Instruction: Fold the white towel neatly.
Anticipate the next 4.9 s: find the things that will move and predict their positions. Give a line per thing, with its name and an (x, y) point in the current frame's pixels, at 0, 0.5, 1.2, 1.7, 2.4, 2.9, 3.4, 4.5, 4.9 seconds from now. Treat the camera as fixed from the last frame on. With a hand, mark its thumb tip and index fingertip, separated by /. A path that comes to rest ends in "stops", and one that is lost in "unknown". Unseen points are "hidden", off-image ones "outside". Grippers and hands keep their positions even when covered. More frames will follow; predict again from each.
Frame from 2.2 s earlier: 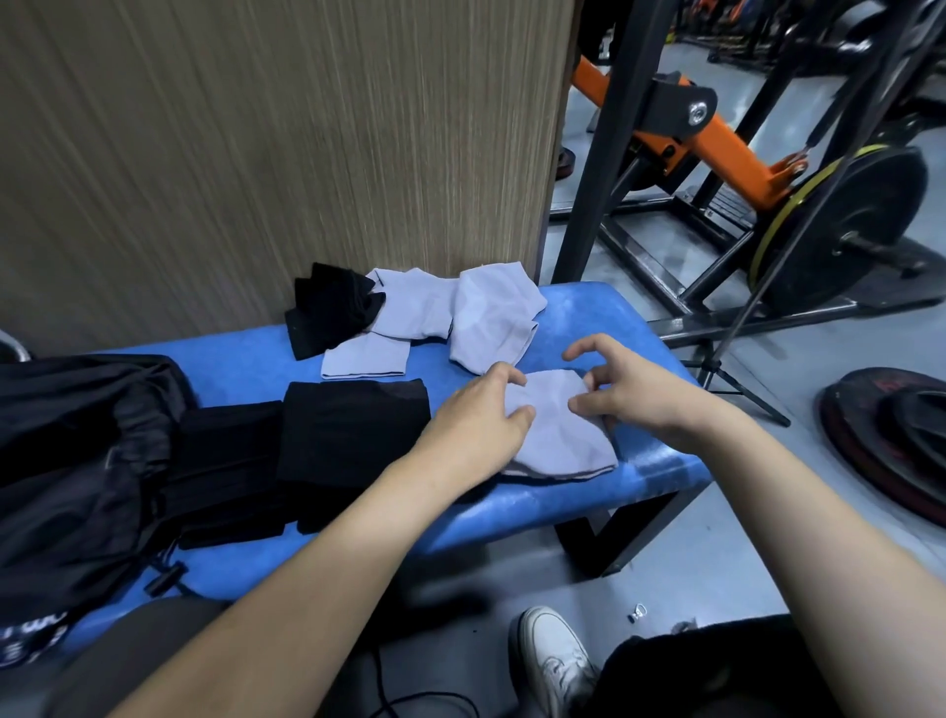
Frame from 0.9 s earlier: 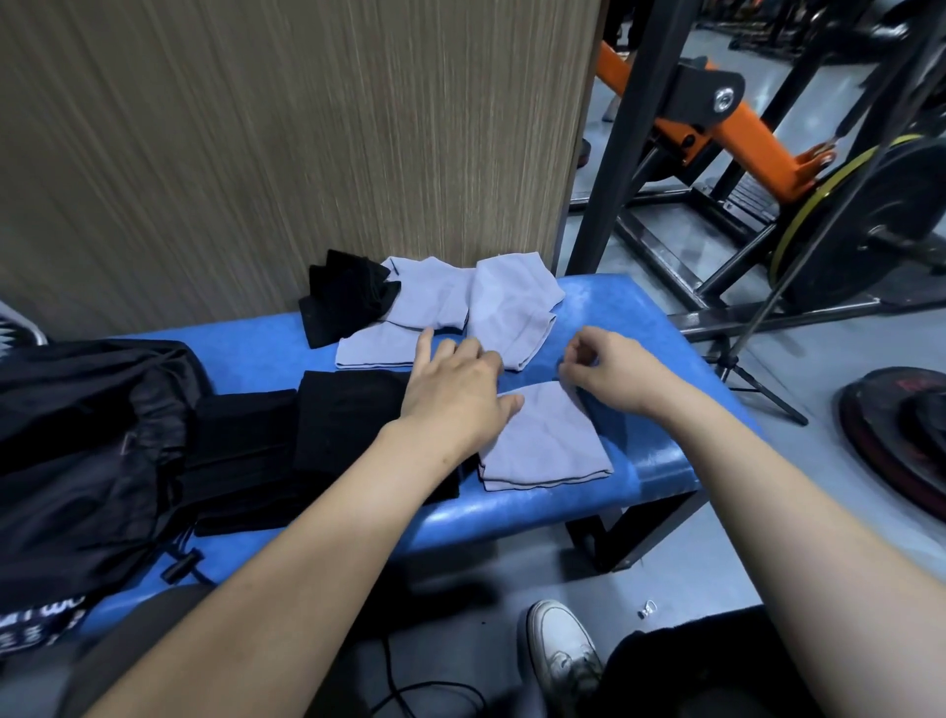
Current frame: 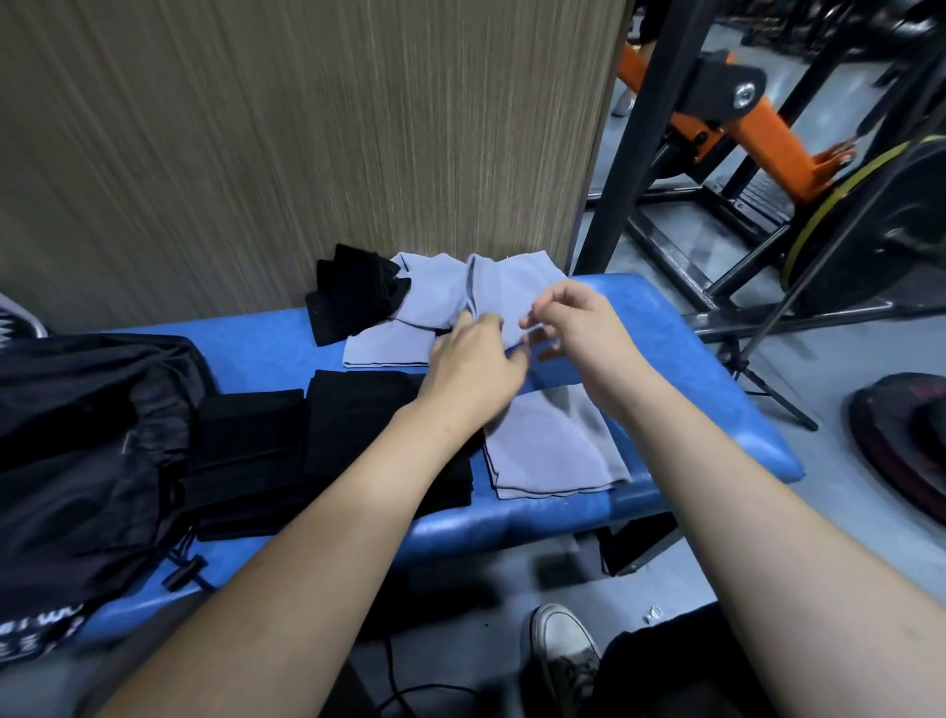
light grey fabric sleeve: (510, 293) (494, 293) (538, 352) (597, 397) (628, 427) (608, 398) (593, 406) (557, 414) (543, 427)
left hand: (525, 343)/(502, 325) (479, 326)/(481, 286) (449, 358)/(495, 365) (522, 420)/(534, 419) (538, 481)/(539, 448) (552, 444)/(533, 417) (537, 393)/(533, 385) (537, 419)/(529, 392) (532, 416)/(506, 408)
right hand: (539, 315)/(535, 310) (518, 358)/(502, 296) (595, 336)/(593, 318) (678, 383)/(668, 371) (724, 380)/(710, 394) (702, 383)/(694, 374) (664, 338)/(650, 330) (580, 409)/(572, 377) (560, 431)/(549, 393)

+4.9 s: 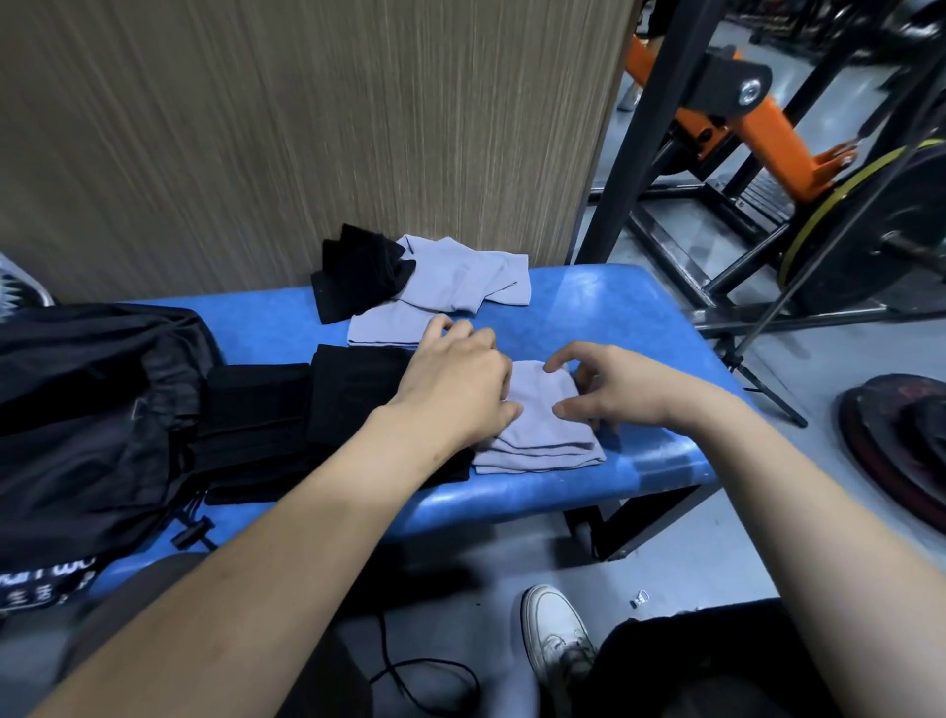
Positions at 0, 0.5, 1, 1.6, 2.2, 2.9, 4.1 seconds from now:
light grey fabric sleeve: (541, 407) (515, 407) stops
black wrist wrap: (355, 278) (355, 278) (349, 266) (343, 275) (356, 244) (451, 260) (365, 307)
left hand: (531, 395)/(506, 387) (441, 303)/(444, 316) (365, 310)/(368, 303) (341, 290)/(333, 274) (351, 280)/(353, 242) (434, 288)/(435, 205) (337, 283)/(341, 243)
right hand: (558, 412)/(548, 375) (518, 324)/(528, 325) (405, 311)/(391, 295) (388, 284)/(371, 268) (420, 254)/(418, 231) (503, 277)/(510, 272) (401, 279)/(403, 265)

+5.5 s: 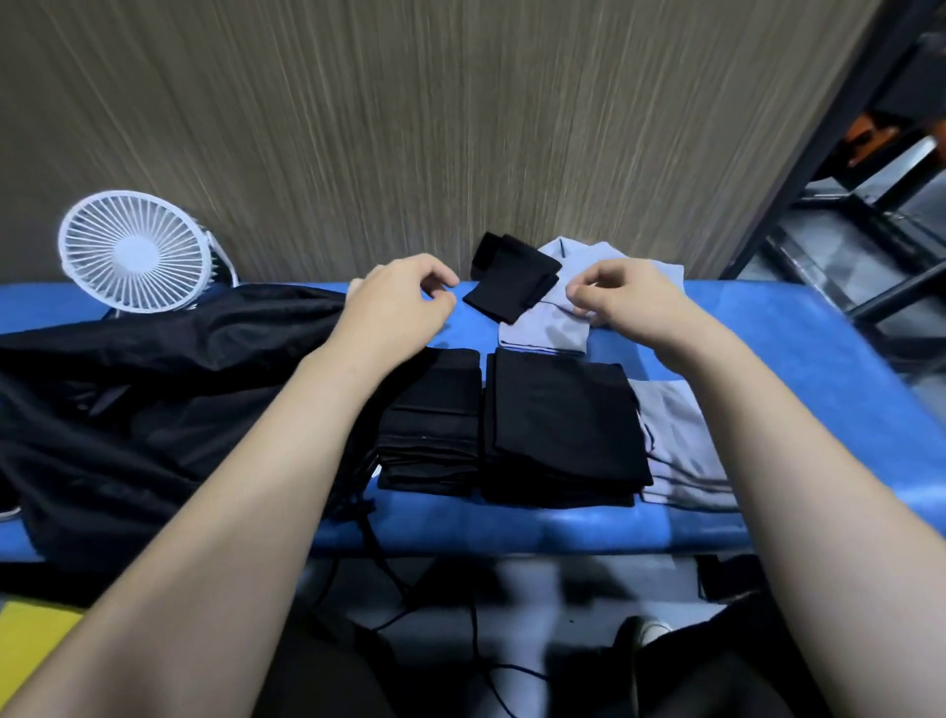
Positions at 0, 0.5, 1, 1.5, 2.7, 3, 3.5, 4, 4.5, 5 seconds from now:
light grey fabric sleeve: (553, 308) (553, 308) (590, 274) (702, 237) (926, 433) outside (917, 442) (882, 396) (795, 392) (742, 424)
left hand: (444, 288)/(458, 280) (530, 314)/(537, 317) (547, 302)/(553, 281) (562, 249)/(573, 255) (796, 374)/(786, 364) (844, 369)/(814, 335) (827, 395)/(829, 381) (823, 377)/(824, 358) (745, 374)/(745, 286) (711, 389)/(704, 328)
right hand: (573, 293)/(569, 303) (628, 320)/(630, 299) (635, 271)/(643, 270) (821, 180)/(837, 162) outside outside (920, 385)/(937, 348) (916, 377)/(919, 363) (820, 392)/(827, 330) (760, 391)/(761, 335)

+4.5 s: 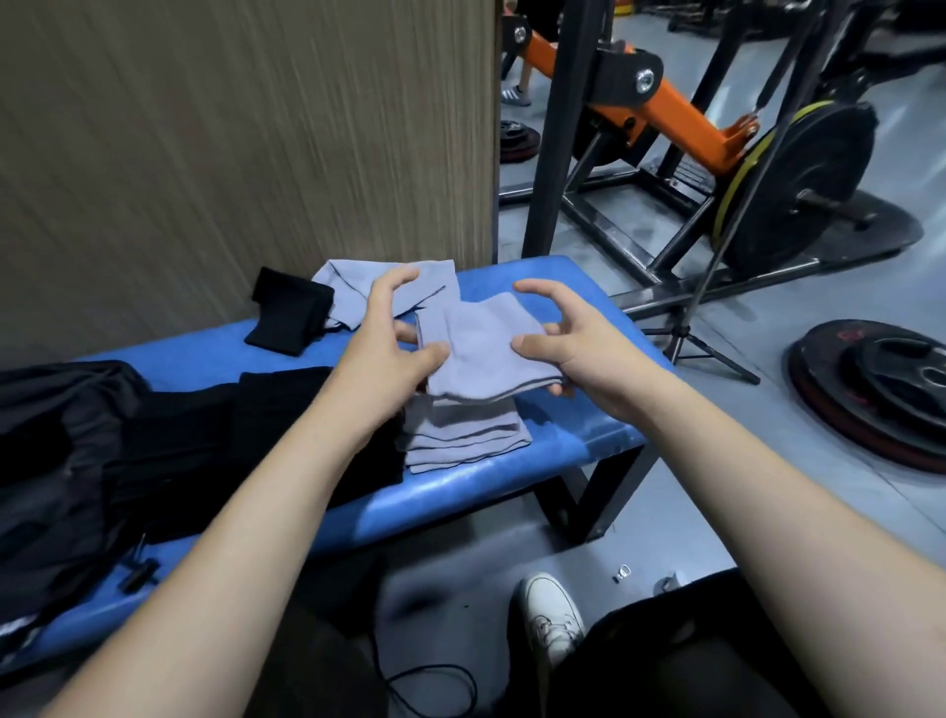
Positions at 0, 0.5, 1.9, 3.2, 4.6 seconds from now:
light grey fabric sleeve: (480, 348) (466, 384) (459, 390) stops
black wrist wrap: (290, 311) (290, 311) (282, 316) (435, 266) (526, 326)
left hand: (444, 344)/(422, 272) (431, 363)/(419, 313) (291, 329)/(256, 327) (393, 264)/(406, 262) (528, 329)/(482, 318)
right hand: (516, 342)/(513, 292) (473, 354)/(479, 307) (299, 326)/(313, 304) (518, 272)/(539, 280) (563, 346)/(579, 316)

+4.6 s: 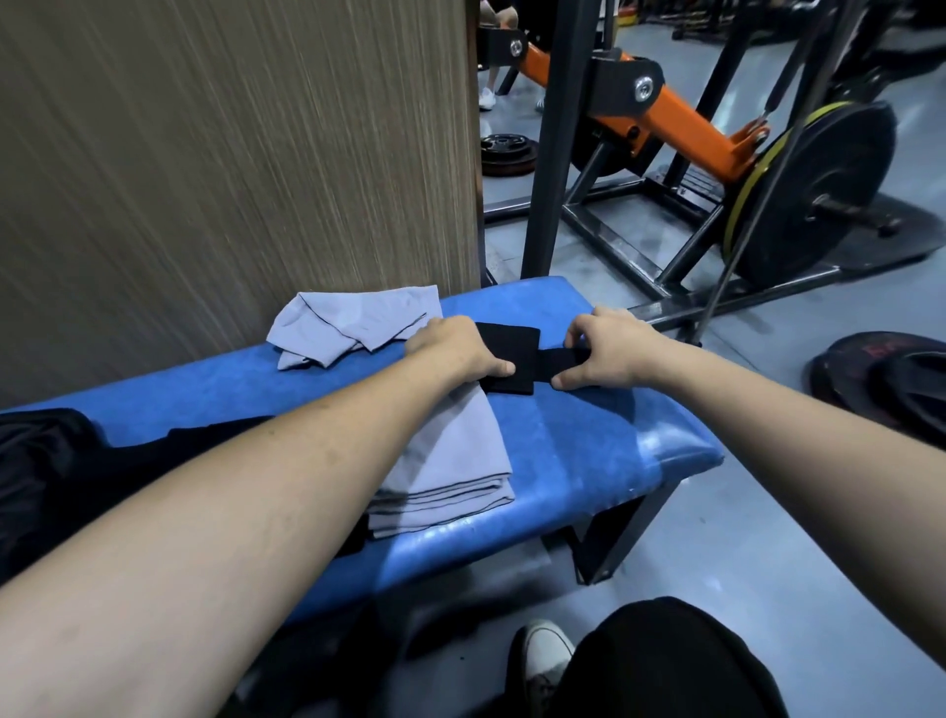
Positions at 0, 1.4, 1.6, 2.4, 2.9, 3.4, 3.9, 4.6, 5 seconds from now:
light grey fabric sleeve: (355, 318) (355, 318) (355, 318) (355, 318) (355, 318) (327, 324) (318, 296) (432, 354) (395, 360)
black wrist wrap: (513, 358) (330, 315) (94, 386) outside (8, 506) stops
left hand: (514, 363)/(465, 350) (343, 307)/(322, 309) (181, 353)/(131, 363) (79, 485)/(35, 498) (98, 378)/(82, 394) (288, 342)/(264, 355) (257, 301)/(234, 303) (361, 370)/(358, 335) (342, 306)/(361, 349)
right hand: (552, 382)/(571, 347) (409, 310)/(416, 288) (255, 347)/(258, 334) (139, 469)/(147, 456) (194, 382)/(221, 390) (384, 353)/(386, 319) (395, 266)/(407, 277) (484, 309)/(495, 302) (377, 321)/(382, 312)

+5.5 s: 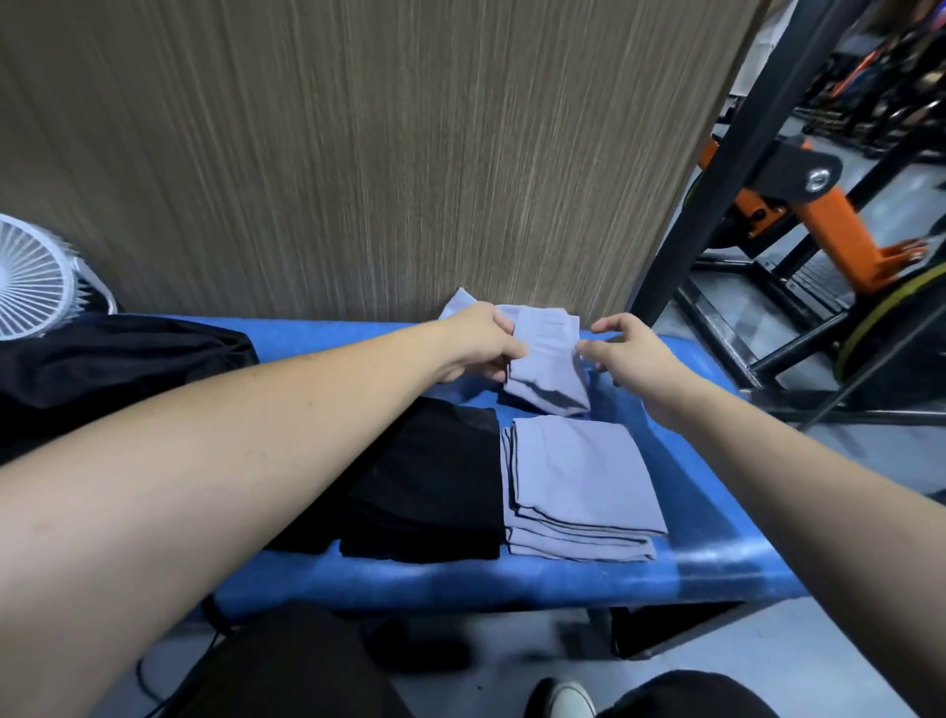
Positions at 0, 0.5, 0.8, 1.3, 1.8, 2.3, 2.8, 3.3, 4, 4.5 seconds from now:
light grey fabric sleeve: (544, 363) (596, 337) (594, 391) (585, 467) (595, 469) (591, 474) (593, 462) stops
light grey fabric sleeve: (464, 305) (464, 305) (464, 305) (464, 305) (464, 305) (464, 305) (514, 329) (510, 334) (509, 358) (470, 355)
left hand: (521, 355)/(513, 347) (571, 284)/(568, 317) (557, 356)/(554, 360) (559, 437)/(546, 395) (588, 417)/(576, 389) (581, 438)/(556, 414) (481, 357)/(444, 316) (420, 328)/(407, 316) (451, 347)/(446, 352) (469, 327)/(457, 342)
right hand: (580, 345)/(591, 336) (606, 322)/(599, 302) (615, 356)/(662, 354) (587, 447)/(597, 413) (591, 393)/(595, 369) (568, 429)/(572, 420) (562, 342)/(591, 351) (597, 350)/(609, 341) (583, 304)/(598, 313) (496, 333)/(482, 337)

